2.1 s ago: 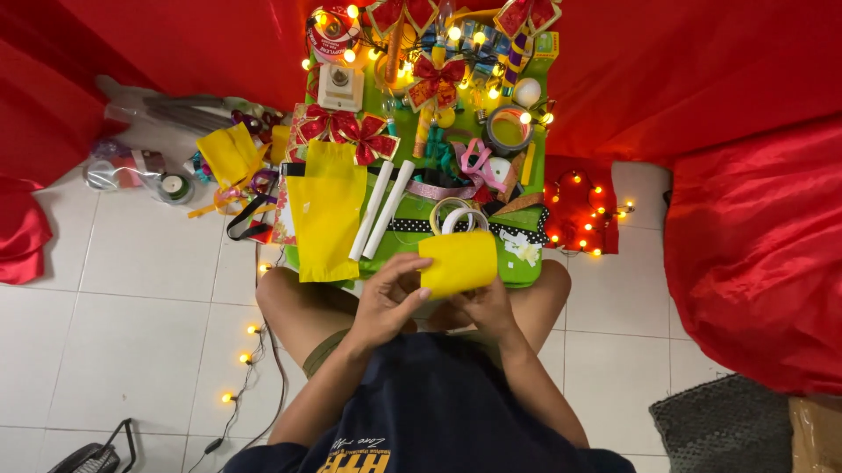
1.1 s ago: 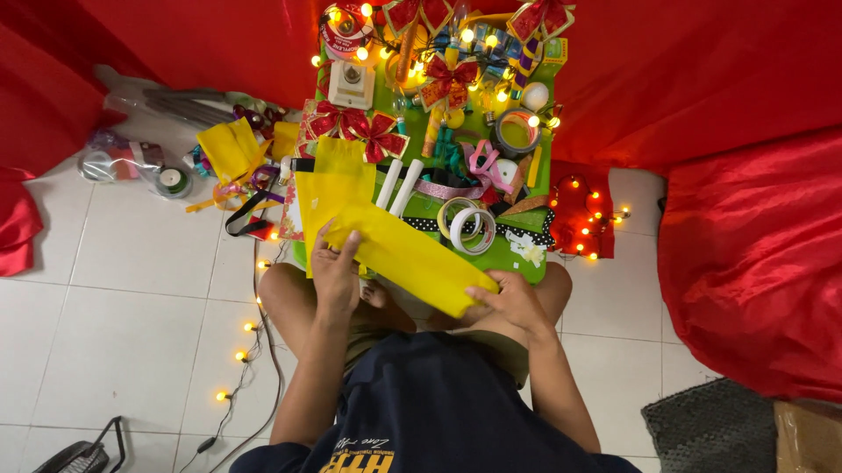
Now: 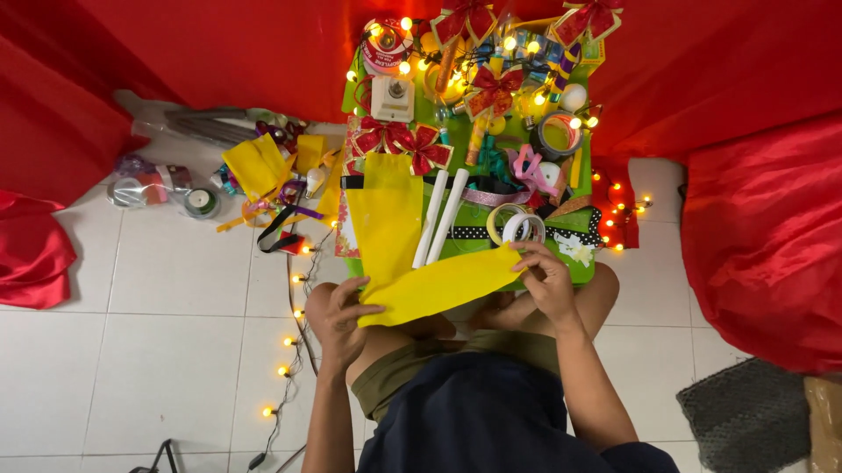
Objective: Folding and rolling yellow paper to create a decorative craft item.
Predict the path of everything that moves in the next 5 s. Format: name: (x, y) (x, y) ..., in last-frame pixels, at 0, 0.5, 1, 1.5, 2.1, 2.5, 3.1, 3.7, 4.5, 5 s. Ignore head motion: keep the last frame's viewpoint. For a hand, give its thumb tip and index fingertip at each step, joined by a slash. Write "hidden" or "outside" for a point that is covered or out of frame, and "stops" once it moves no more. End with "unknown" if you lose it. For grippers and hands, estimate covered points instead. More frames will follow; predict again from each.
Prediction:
yellow paper strip: (441, 285) (462, 269) (427, 249) (421, 282) (488, 339) (487, 328) (490, 324) (441, 223) (437, 217) (437, 217)
left hand: (369, 309)/(386, 311) (387, 302)/(398, 291) (364, 253)/(368, 245) (368, 300)/(368, 294) (469, 422)/(488, 384) (480, 337)/(482, 300) (473, 335)/(467, 285) (428, 238)/(408, 192) (481, 331)/(494, 373) (434, 261)/(437, 255)
right hand: (521, 271)/(512, 272) (533, 254)/(532, 243) (544, 280)/(548, 264) (503, 311)/(498, 303) (501, 321)/(492, 306) (499, 320)/(491, 311) (496, 315)/(493, 291) (506, 313)/(501, 305) (494, 328)/(445, 324) (541, 297)/(521, 296)

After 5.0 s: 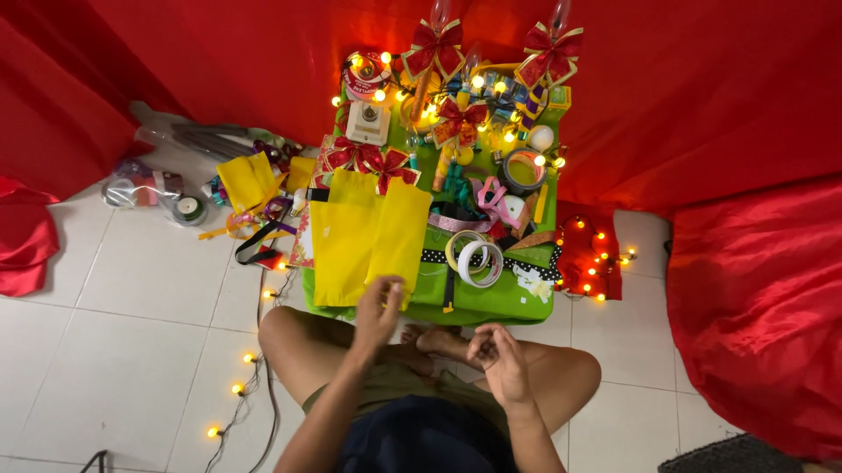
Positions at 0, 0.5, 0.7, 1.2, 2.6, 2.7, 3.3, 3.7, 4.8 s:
yellow paper strip: (399, 239) (399, 243) (400, 248) (461, 330) (466, 360) (465, 356) (466, 348) (478, 335) (482, 324)
white tube: (394, 241) (394, 241) (394, 241) (394, 241) (380, 226) (382, 233) (412, 274) (427, 280) (474, 345)
left hand: (398, 287)/(403, 283) (382, 261)/(368, 234) (378, 257)/(377, 236) (447, 381)/(472, 344) (361, 269)/(361, 260) (361, 277)/(372, 269) (393, 328)/(408, 301) (397, 330)/(407, 308) (439, 357)/(443, 341)
right hand: (498, 335)/(479, 331) (448, 347)/(443, 346) (445, 346)/(440, 346) (465, 350)/(441, 328) (481, 361)/(466, 335) (485, 361)/(475, 336) (487, 347)/(483, 327) (513, 334)/(506, 318) (498, 348)/(483, 331)

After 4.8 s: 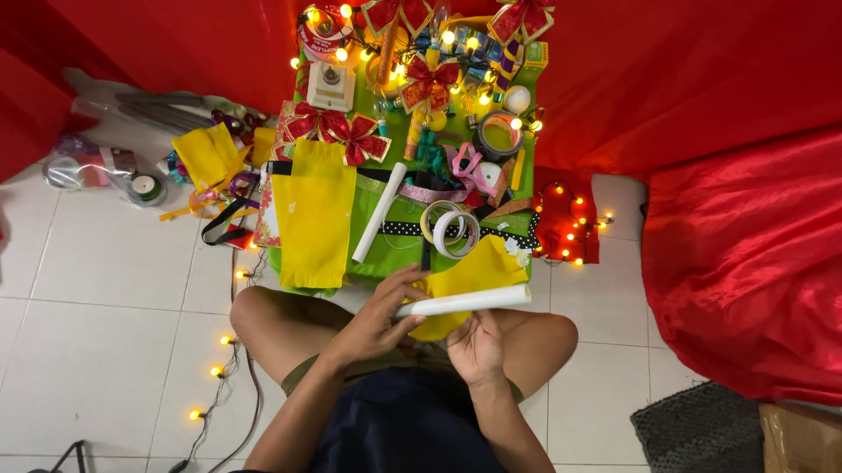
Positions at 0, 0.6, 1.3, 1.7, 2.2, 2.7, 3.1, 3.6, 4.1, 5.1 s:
yellow paper strip: (467, 282) (462, 313) (442, 319) (439, 317) (434, 316) (440, 319) (447, 322) (464, 329) (469, 341) (442, 323)
white tube: (460, 302) (458, 339) (436, 300) (429, 296) (429, 293) (437, 295) (448, 303) (462, 337) (456, 330) (447, 296)
left hand: (425, 318)/(428, 301) (414, 336)/(418, 326) (392, 312)/(402, 300) (389, 311)/(397, 297) (388, 309)/(395, 293) (385, 322)/(389, 286) (387, 321)/(394, 297) (385, 339)/(390, 329) (384, 335)/(383, 317) (383, 313)/(375, 261)
right hand: (483, 304)/(468, 289) (501, 296)/(509, 256) (502, 280)/(491, 277) (504, 272)/(489, 271) (489, 289)/(487, 274) (510, 286)/(509, 272) (528, 300)/(528, 284) (543, 349)/(552, 331) (544, 341)/(551, 322) (522, 298)/(524, 285)

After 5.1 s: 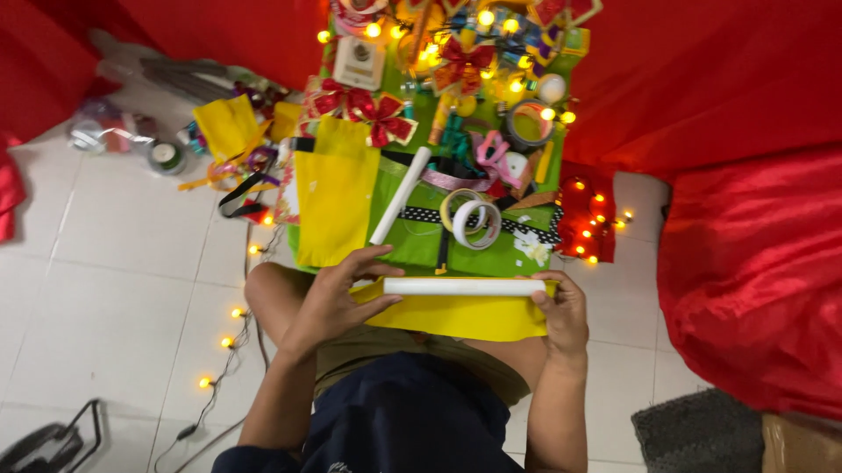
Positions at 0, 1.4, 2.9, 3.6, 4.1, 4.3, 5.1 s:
white tube: (463, 286) (455, 303) (456, 303) (454, 305) (457, 295) (455, 294) (449, 305)
left hand: (396, 300)/(390, 246) (394, 298)/(404, 281) (389, 298)/(396, 286) (393, 306)/(402, 292) (393, 311)/(394, 269) (392, 307)/(396, 272) (410, 320)/(415, 300)
right hand: (536, 293)/(538, 279) (523, 316)/(528, 294) (547, 313)/(552, 312) (523, 316)/(532, 298) (529, 299)/(533, 285) (528, 297)/(530, 283) (513, 308)/(519, 291)

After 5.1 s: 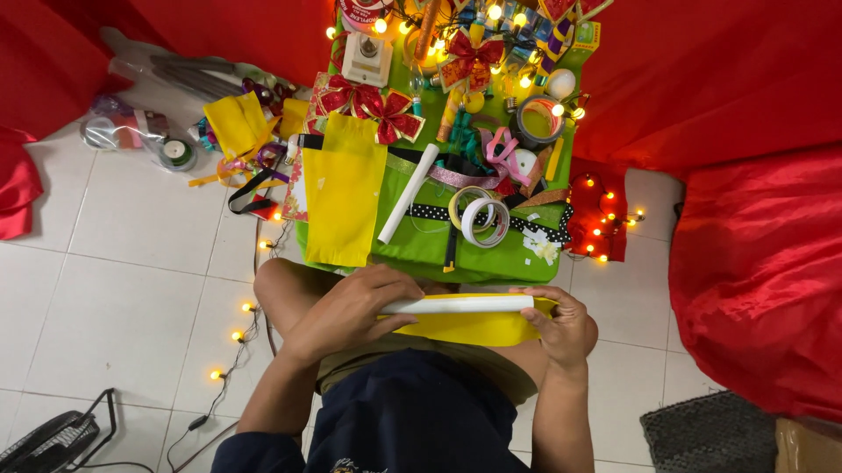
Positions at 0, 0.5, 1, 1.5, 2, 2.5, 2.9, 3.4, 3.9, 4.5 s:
left hand: (416, 318)/(421, 298) (411, 312)/(427, 296) (414, 309)/(434, 297) (435, 315)/(434, 299) (435, 303)/(441, 293) (431, 296)/(446, 289) (440, 316)/(449, 289) (439, 320)/(451, 288) (439, 325)/(461, 292) (423, 298)/(430, 285)
right hand: (520, 310)/(526, 292) (516, 315)/(521, 298) (518, 315)/(525, 298) (516, 319)/(523, 303) (509, 320)/(516, 304) (503, 321)/(512, 304) (500, 321)/(509, 305) (500, 321)/(509, 306) (505, 318)/(512, 300) (524, 313)/(533, 299)

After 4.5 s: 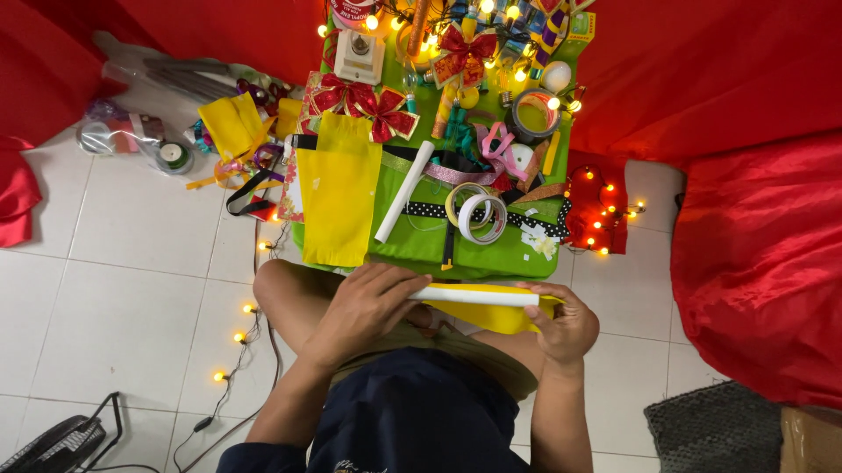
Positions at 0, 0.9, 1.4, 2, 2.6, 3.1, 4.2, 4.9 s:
yellow paper strip: (467, 313) (458, 325) (445, 329) (439, 303) (429, 287) (421, 286) (414, 279) (409, 276)
white tube: (458, 296) (450, 336) (448, 323) (458, 299) (449, 284) (440, 274) (433, 272) (418, 273)
left hand: (420, 295)/(427, 281) (421, 313)/(434, 312) (416, 299)/(432, 299) (422, 289)/(435, 278) (429, 289)/(445, 267) (415, 285)/(432, 283) (415, 282)/(433, 280) (425, 280)/(435, 272)
right hand: (523, 307)/(532, 292) (518, 327)/(477, 307) (475, 323)/(454, 325) (479, 304)/(462, 318) (465, 293)/(456, 311) (452, 309)/(449, 288) (451, 297)/(451, 280) (438, 297)/(442, 280)

